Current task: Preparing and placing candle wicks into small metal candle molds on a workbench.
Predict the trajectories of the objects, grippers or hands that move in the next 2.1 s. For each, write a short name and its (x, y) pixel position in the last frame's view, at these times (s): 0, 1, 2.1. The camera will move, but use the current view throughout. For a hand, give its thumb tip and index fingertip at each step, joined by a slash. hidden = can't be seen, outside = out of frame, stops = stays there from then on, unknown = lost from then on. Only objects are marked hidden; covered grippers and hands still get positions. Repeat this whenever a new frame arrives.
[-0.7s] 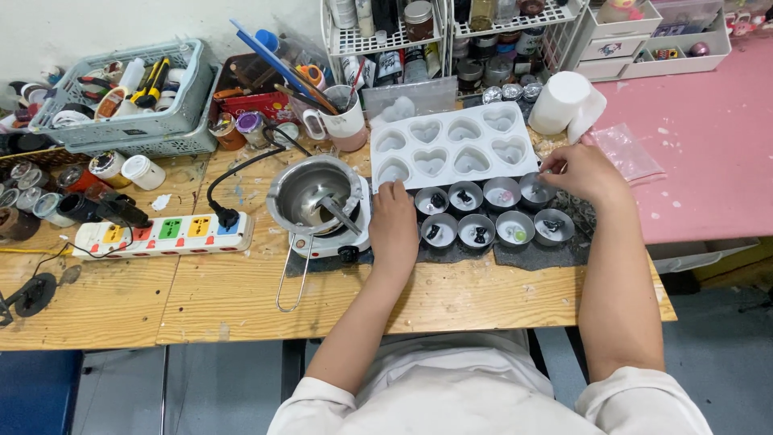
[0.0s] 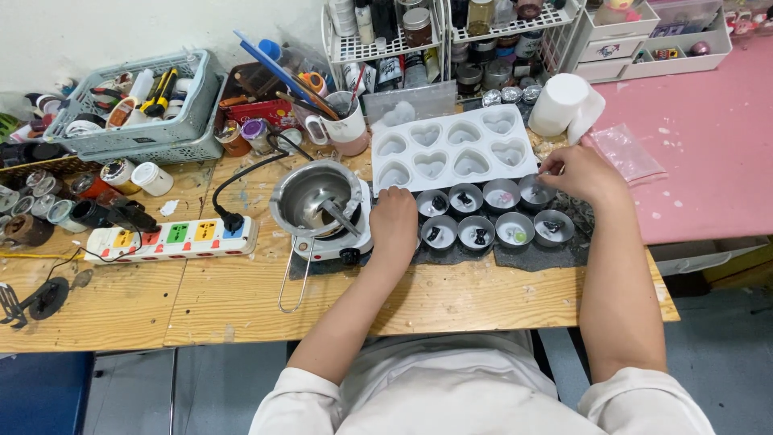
small round metal candle tin: (536, 191) (538, 181) (445, 190)
left hand: (401, 209)/(401, 205) (457, 198)/(455, 189) (457, 212)/(441, 168)
right hand: (543, 182)/(545, 173) (559, 176)/(562, 170) (461, 202)/(454, 184)

